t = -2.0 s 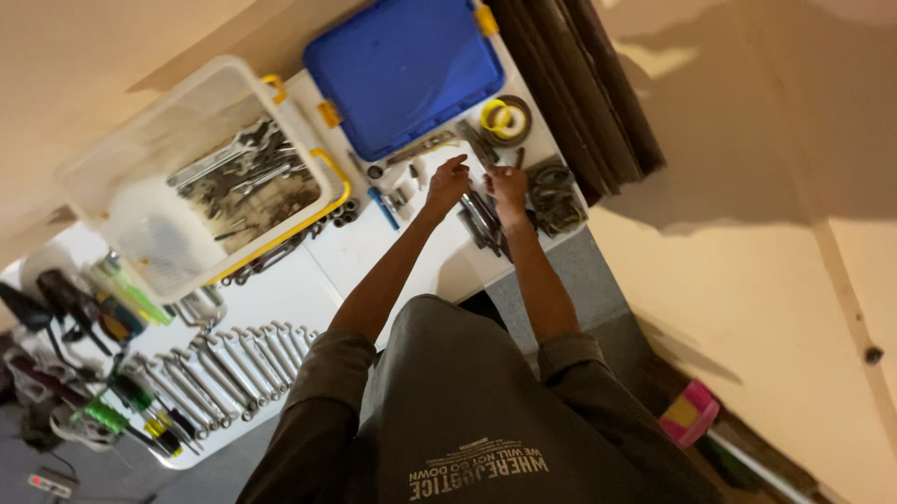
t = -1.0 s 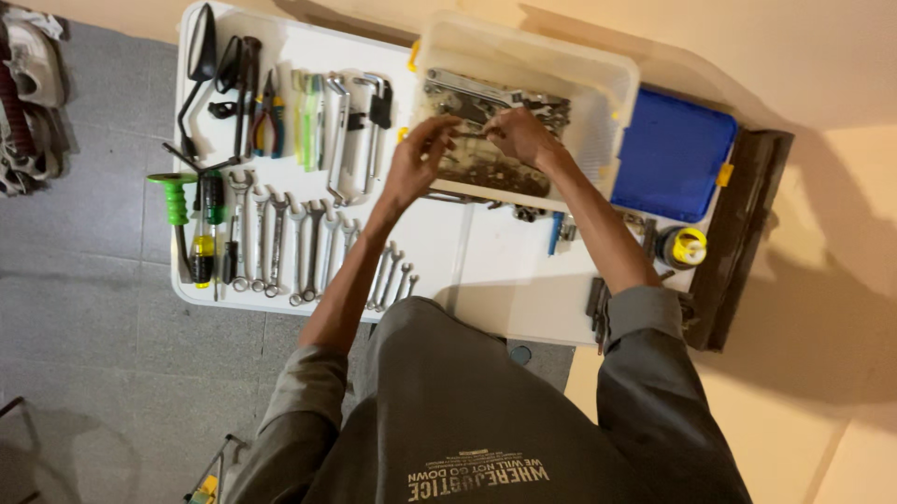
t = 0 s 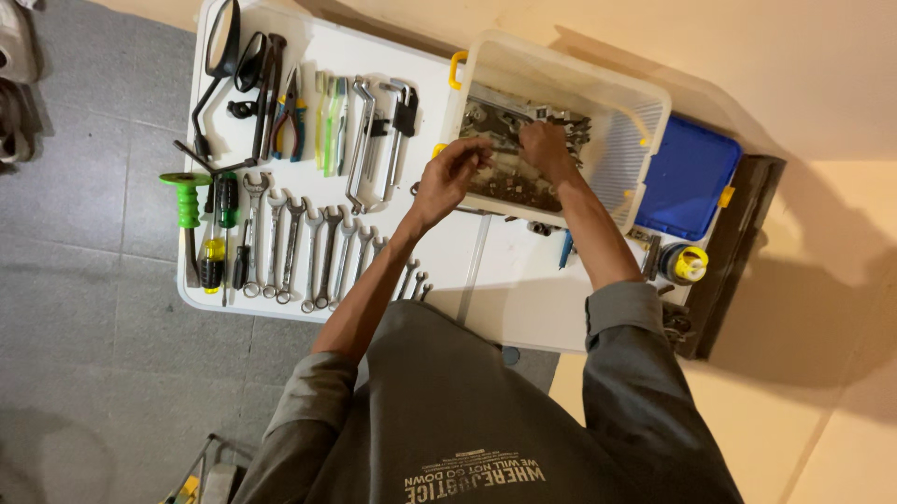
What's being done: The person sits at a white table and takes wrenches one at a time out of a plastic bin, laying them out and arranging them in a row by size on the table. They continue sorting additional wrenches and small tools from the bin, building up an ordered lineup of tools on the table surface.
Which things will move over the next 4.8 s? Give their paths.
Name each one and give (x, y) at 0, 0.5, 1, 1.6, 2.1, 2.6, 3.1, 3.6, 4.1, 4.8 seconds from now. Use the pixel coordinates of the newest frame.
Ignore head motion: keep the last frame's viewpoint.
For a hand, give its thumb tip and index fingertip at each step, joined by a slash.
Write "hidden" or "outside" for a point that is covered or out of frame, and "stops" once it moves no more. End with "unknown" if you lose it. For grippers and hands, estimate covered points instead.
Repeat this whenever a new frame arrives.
small silver combination wrench: hidden (563, 166) (551, 249) (484, 287) (431, 303) (433, 294) (432, 301) (436, 304) (434, 304) (424, 315)
left hand: (475, 162)/(490, 145) (524, 182)/(532, 164) (570, 297)/(570, 277) (492, 345)/(489, 330) (423, 347)/(419, 331) (409, 359)/(405, 341) (419, 348)/(412, 346) (415, 348)/(408, 341) (417, 343)/(414, 346) (554, 199)/(551, 192)
right hand: (524, 149)/(526, 144) (584, 175)/(583, 171) (600, 277)/(589, 269) (510, 319)/(499, 313) (437, 294)/(436, 293) (437, 284)/(438, 285) (441, 297)/(441, 291) (456, 293)/(446, 296) (451, 295)/(446, 294) (573, 169)/(567, 163)

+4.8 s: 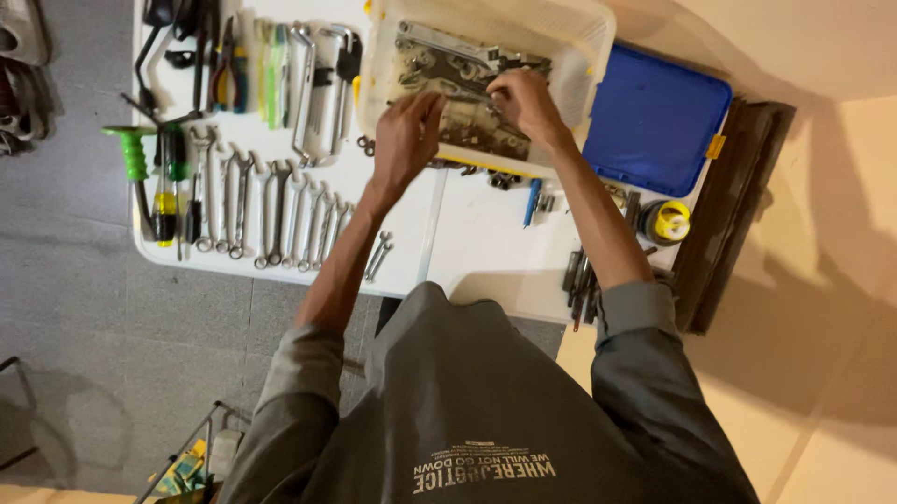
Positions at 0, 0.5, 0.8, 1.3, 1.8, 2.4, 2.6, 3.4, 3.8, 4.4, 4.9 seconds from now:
small silver wrench: hidden hidden hidden (499, 91) (364, 259) (369, 286) stops
silver adjustable wrench: (448, 45) (448, 45) (448, 45) (448, 45) (448, 45) (448, 45) (448, 45) (448, 45) (448, 45) (448, 45) (431, 62)
left hand: (439, 102)/(438, 96) (443, 55)/(443, 48) (430, 51)/(430, 45) (449, 137)/(448, 115) (366, 287)/(359, 275) (348, 305)/(339, 295) (347, 306)/(339, 291) (355, 312)/(341, 291) (348, 305)/(341, 293) (399, 165)/(408, 151) (400, 130)/(408, 110)
right hand: (497, 95)/(490, 88) (483, 109)/(484, 110) (488, 101)/(487, 101) (498, 112)/(499, 109) (366, 260)/(371, 258) (374, 256)/(380, 251) (374, 255)/(381, 249) (388, 252)/(393, 245) (386, 255)/(387, 244) (481, 84)/(477, 73) (469, 69)/(471, 71)

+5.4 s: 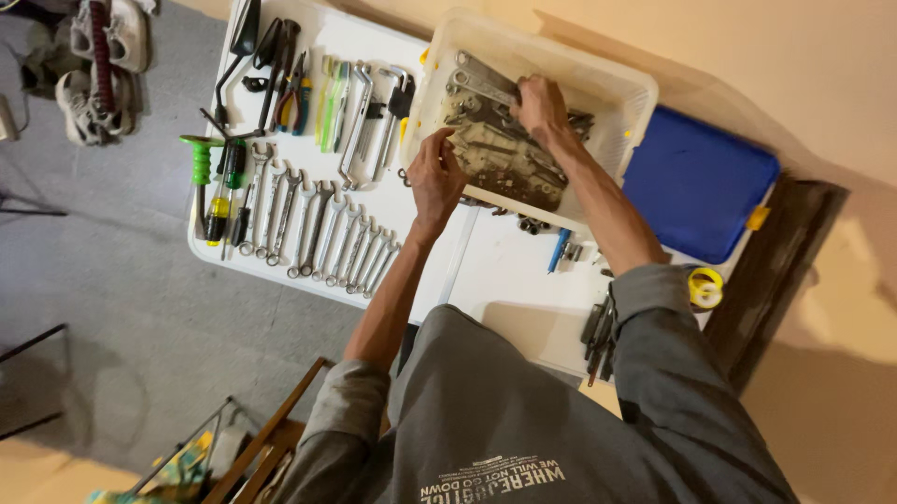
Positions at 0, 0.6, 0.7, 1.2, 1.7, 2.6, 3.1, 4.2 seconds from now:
silver adjustable wrench: (496, 80) (488, 144) (488, 170) (441, 287) (448, 269) (439, 270) (438, 261) (438, 261)
left hand: (447, 144)/(451, 130) (421, 205)/(392, 163) (415, 230)/(411, 205) (406, 345)/(397, 331) (418, 328)/(412, 314) (414, 323)/(399, 316) (425, 275)/(414, 263) (426, 277)/(417, 263)
right hand: (516, 105)/(526, 96) (514, 163)/(501, 143) (496, 187)/(487, 174) (431, 295)/(424, 293) (444, 271)/(435, 271) (436, 272)/(423, 269) (497, 171)/(488, 162) (509, 122)/(515, 126)

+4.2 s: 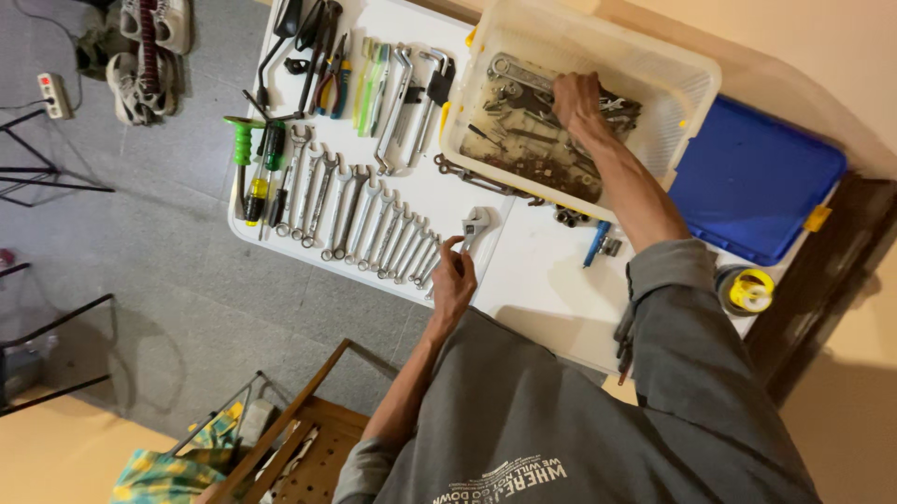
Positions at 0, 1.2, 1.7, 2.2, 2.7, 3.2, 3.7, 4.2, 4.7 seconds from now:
silver adjustable wrench: (535, 78) (536, 179) (437, 285) (453, 269) (453, 260) (465, 267) stops
left hand: (466, 254)/(458, 239) (395, 296)/(386, 276) (415, 320)/(403, 288) (443, 316)/(419, 302) (447, 303)/(423, 287) (452, 303)/(422, 284) (489, 170)/(484, 148) (498, 146)/(499, 108) (498, 146)/(499, 109)
right hand: (562, 98)/(569, 103) (542, 168)/(553, 137) (453, 264)/(441, 258) (464, 272)/(449, 268) (464, 263)/(448, 262) (464, 256)/(448, 251) (582, 130)/(573, 115) (530, 117)/(535, 100) (513, 114)/(522, 85)

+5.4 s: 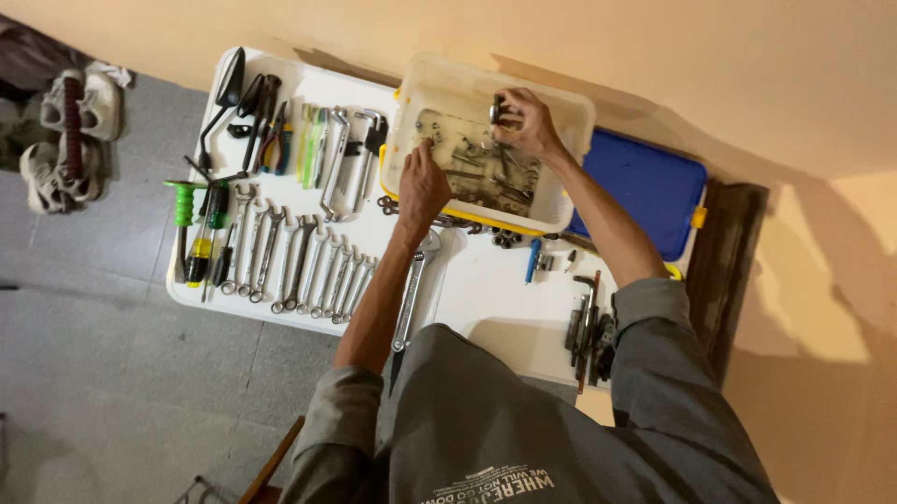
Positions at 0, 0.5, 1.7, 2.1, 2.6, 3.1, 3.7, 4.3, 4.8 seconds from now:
large open-end wrench: (496, 116) (513, 155) (449, 302) (451, 294) (451, 291) (453, 288) (455, 281) stops
left hand: (438, 169)/(433, 143) (482, 204)/(469, 156) (449, 354)/(426, 330) (451, 344)/(436, 323) (455, 344)/(437, 331) (460, 340)/(446, 327) (446, 254)/(445, 251) (447, 172)/(448, 167) (441, 163)/(441, 159)
right hand: (494, 128)/(496, 95) (552, 142)/(551, 104) (469, 256)/(470, 252) (472, 253)/(473, 248) (469, 247)/(473, 241) (471, 239)/(472, 243) (492, 214)/(491, 213) (510, 158)/(500, 150) (506, 146)/(501, 156)

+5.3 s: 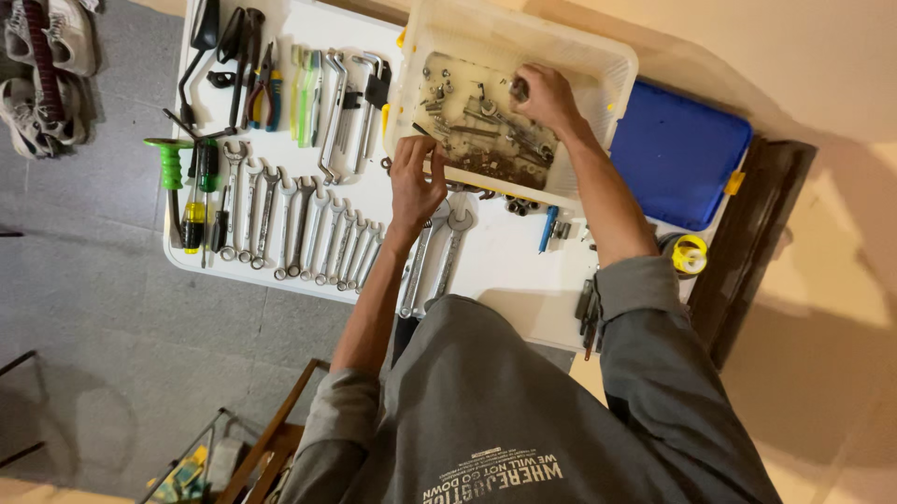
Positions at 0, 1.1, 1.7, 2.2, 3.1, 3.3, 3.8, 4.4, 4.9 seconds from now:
short silver open-end wrench: (519, 91) (529, 299) (487, 297) (481, 297) (468, 305) stops
dark open-end wrench: hidden hidden hidden hidden hidden hidden hidden (539, 146) (522, 303)
left hand: (438, 149)/(437, 145) (509, 305)/(506, 288) (489, 329)/(485, 309) (481, 326)/(483, 304) (458, 273)/(455, 266) (445, 253)/(443, 246) (422, 260)/(421, 254) (457, 268)/(454, 253) (504, 337)/(508, 329)
right hand: (516, 98)/(519, 87) (576, 266)/(569, 206) (498, 263)/(499, 254) (487, 263)/(491, 262) (524, 199)/(524, 195) (502, 147)/(501, 138) (499, 141)/(504, 132) (543, 151)/(546, 136) (527, 300)/(528, 291)

